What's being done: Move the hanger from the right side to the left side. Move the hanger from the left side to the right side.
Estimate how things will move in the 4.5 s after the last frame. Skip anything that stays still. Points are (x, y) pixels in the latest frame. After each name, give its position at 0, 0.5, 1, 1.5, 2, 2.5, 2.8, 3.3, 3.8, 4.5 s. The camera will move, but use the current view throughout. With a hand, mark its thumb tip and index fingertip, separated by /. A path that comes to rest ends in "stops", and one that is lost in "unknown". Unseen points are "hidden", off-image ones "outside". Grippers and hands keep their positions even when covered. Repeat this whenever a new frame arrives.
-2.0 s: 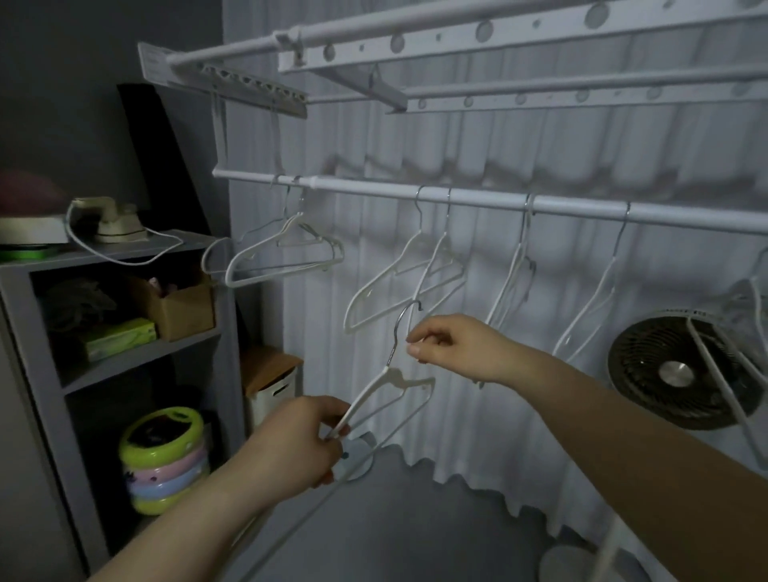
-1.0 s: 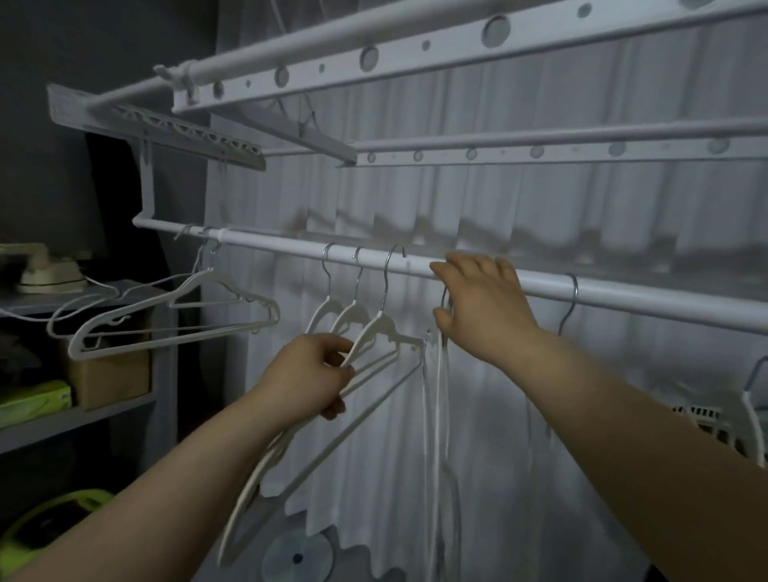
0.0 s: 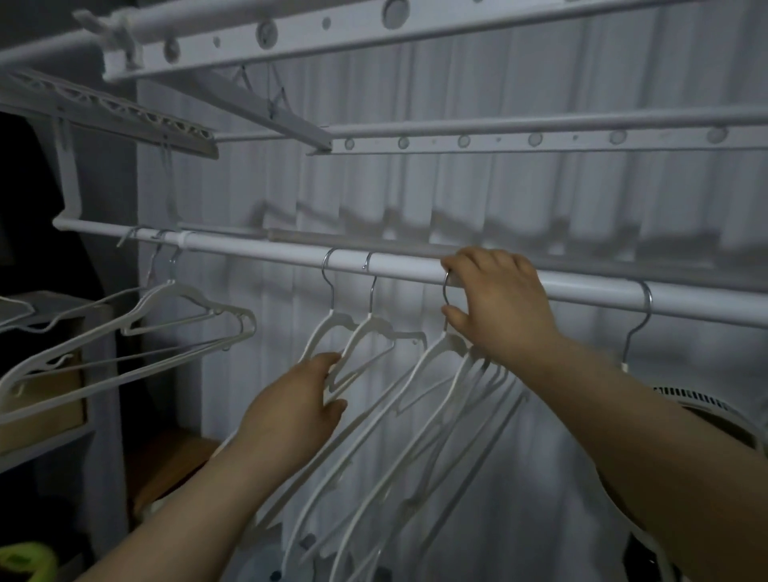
white plastic hanger: (348, 372) (353, 360) (368, 401) (298, 507) outside hidden hidden hidden outside (355, 391)
left hand: (347, 386)/(343, 339) (326, 372)/(341, 369) (336, 398)/(345, 397) (234, 520)/(262, 491) outside outside unknown
right hand: (438, 302)/(436, 257) (440, 298)/(436, 258) (441, 300)/(438, 271) (340, 416)/(338, 413) outside/(108, 554) unknown

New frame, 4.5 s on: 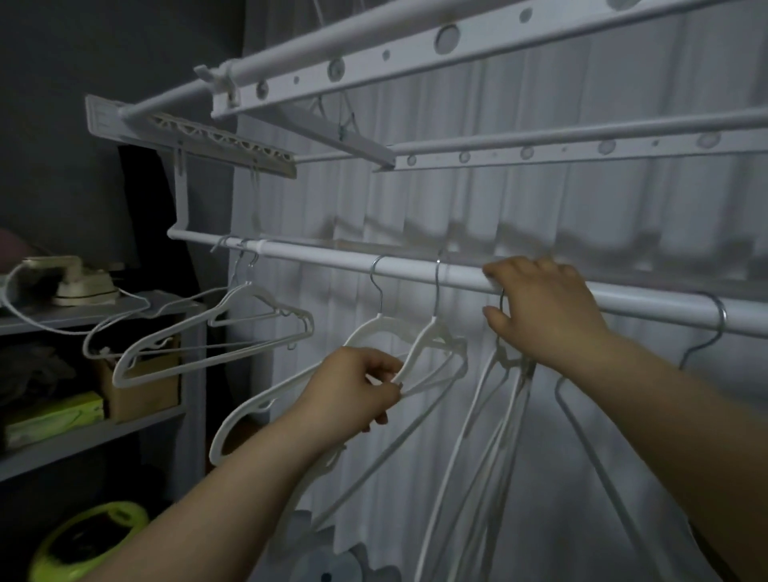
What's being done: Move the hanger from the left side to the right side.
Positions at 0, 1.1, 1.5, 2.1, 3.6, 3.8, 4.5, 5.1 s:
white plastic hanger: (402, 390) hidden hidden hidden (181, 332) stops
white plastic hanger: (226, 332) (218, 324) (218, 326) (202, 327) (230, 416) (254, 425) (228, 391) (220, 314)
left hand: (397, 381)/(415, 372) (173, 314)/(184, 303) (155, 332)/(168, 313) (133, 307)/(132, 317) (123, 387)/(116, 392) (146, 390)/(160, 370) (186, 382)/(177, 375) (201, 311)/(202, 308)
right hand: (478, 300)/(478, 260) (280, 276)/(282, 238) (284, 272)/(297, 242) (284, 279)/(294, 241) (217, 363)/(210, 366) (228, 364)/(218, 362) (252, 329)/(252, 346) (277, 276)/(288, 243)

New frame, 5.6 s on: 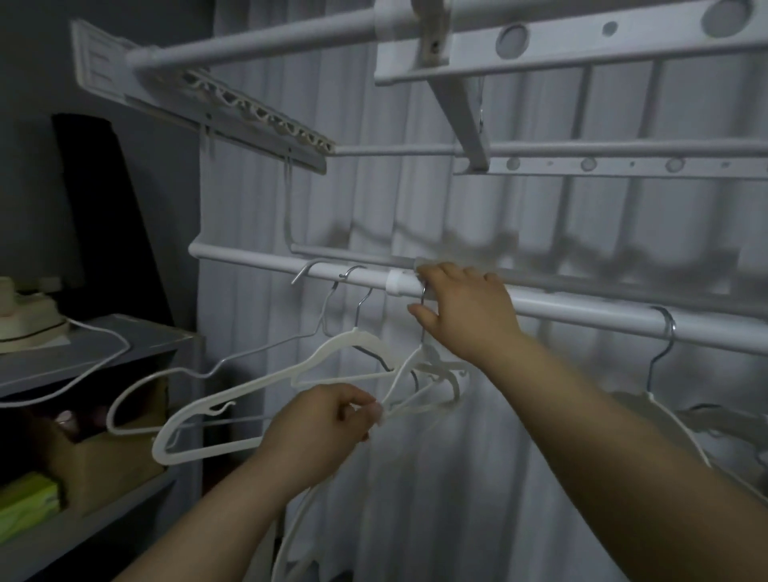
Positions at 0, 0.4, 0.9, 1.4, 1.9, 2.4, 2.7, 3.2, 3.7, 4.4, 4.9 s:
white plastic hanger: (394, 414) (419, 436) stops
white plastic hanger: (318, 390) (325, 391) (353, 381) (324, 450) outside hidden hidden outside (310, 460) (352, 398) (384, 426)
thin white wire hanger: (270, 374) (270, 374) (270, 374) (270, 374) (270, 374) (270, 374) (270, 374) (270, 374) (270, 374) (270, 374) (292, 386)
left hand: (379, 398)/(386, 406) (298, 376)/(293, 349) (320, 369)/(323, 392) (263, 443)/(273, 467) outside outside unknown
right hand: (407, 298)/(415, 261) (419, 305)/(422, 263) (434, 309)/(438, 272) (383, 360)/(384, 342) outside outside outside (276, 503)/(263, 511) (433, 292)/(439, 262) (420, 301)/(430, 272) (389, 299)/(402, 261)

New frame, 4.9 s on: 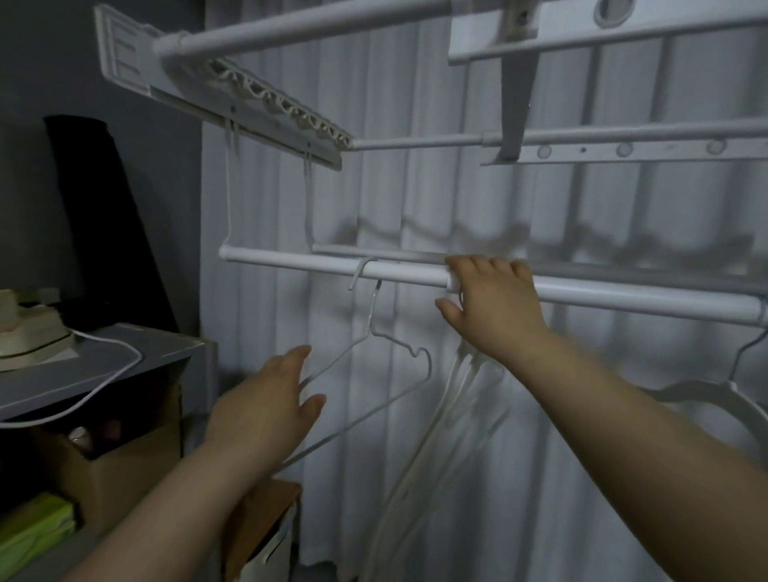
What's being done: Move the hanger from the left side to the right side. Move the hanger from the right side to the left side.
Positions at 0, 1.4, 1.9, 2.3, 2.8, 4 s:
thin white wire hanger: (342, 390) (296, 455) outside hidden outside (361, 390)
left hand: (326, 374)/(311, 321) (240, 475)/(231, 486) unknown
right hand: (435, 294)/(445, 254) (377, 310)/(369, 296) outside unknown

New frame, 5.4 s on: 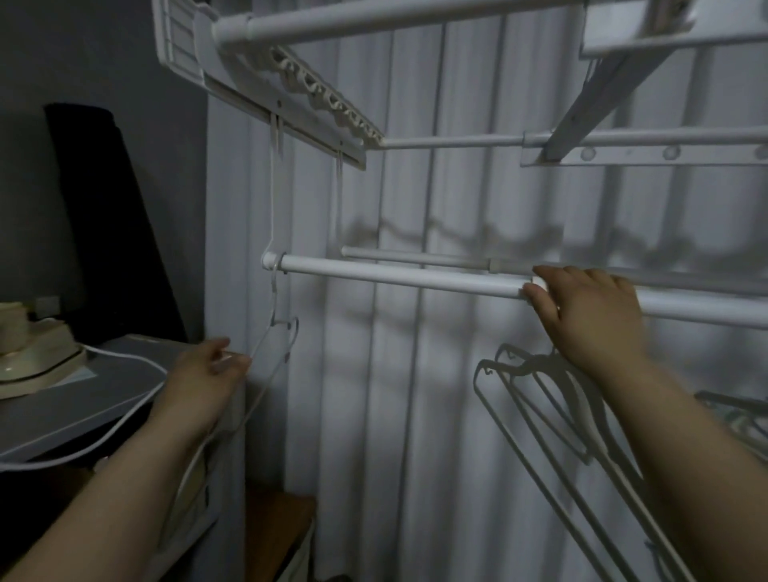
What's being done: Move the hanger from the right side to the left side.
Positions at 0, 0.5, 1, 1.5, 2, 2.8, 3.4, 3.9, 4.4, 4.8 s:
white plastic hanger: (594, 438) (594, 438) (594, 438) (594, 438) (526, 439) (453, 406) (373, 416) (367, 418) (372, 423) (378, 424)
white plastic hanger: (564, 438) (564, 438) (619, 465) (514, 431) (463, 431) (313, 408) (291, 402) (287, 405) (276, 419) (276, 419)
thin white wire hanger: (246, 378) (259, 389) (259, 389) (259, 389) (259, 389) (259, 389) (259, 389) (259, 389) (259, 389) (267, 396)
left hand: (240, 350)/(233, 342) (483, 435)/(503, 431) (687, 495)/(589, 422) (516, 446)/(523, 412) (468, 431)/(470, 398) (322, 403)/(331, 378) (307, 401)/(315, 373) (310, 401)/(321, 372) (276, 373)/(281, 365) (240, 413)/(256, 416)
right hand: (527, 282)/(537, 267) (549, 269)/(556, 233) (609, 314)/(617, 265) (614, 401)/(654, 355) (500, 409)/(549, 386) (424, 395)/(415, 396) (358, 364)/(347, 408) (351, 365)/(339, 408) (357, 372)/(368, 368) (370, 397)/(391, 359)

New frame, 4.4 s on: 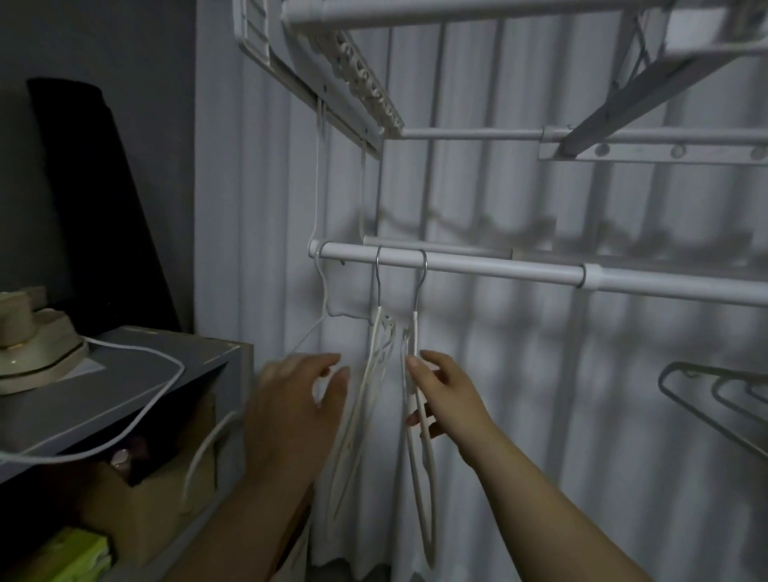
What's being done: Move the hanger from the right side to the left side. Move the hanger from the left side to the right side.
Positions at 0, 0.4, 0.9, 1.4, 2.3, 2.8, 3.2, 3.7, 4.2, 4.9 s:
white plastic hanger: (418, 402) (419, 404) (431, 408) (426, 411) (403, 404) (422, 403) (416, 407) (407, 404) (468, 408) hidden
white plastic hanger: (366, 390) (366, 390) (366, 390) (366, 390) (337, 378) (352, 377) (349, 375) (346, 388) (346, 388) hidden
thin white wire hanger: (294, 366) (311, 380) (299, 383) (269, 381) (269, 381) (269, 381) (269, 381) (269, 381) (269, 381) hidden
left hand: (336, 355)/(334, 349) (289, 397)/(302, 400) (280, 386)/(280, 398) (309, 355)/(282, 320) (313, 394)/(321, 393) (333, 397)/(336, 402) (322, 391)/(329, 391) (324, 386)/(306, 353) (553, 404)/(600, 422) outside
right hand: (406, 354)/(409, 351) (414, 378)/(426, 343) (429, 381)/(421, 355) (423, 380)/(420, 350) (397, 391)/(390, 345) (413, 390)/(420, 342) (408, 390)/(411, 342) (378, 365)/(405, 333) (653, 368)/(646, 346) outside

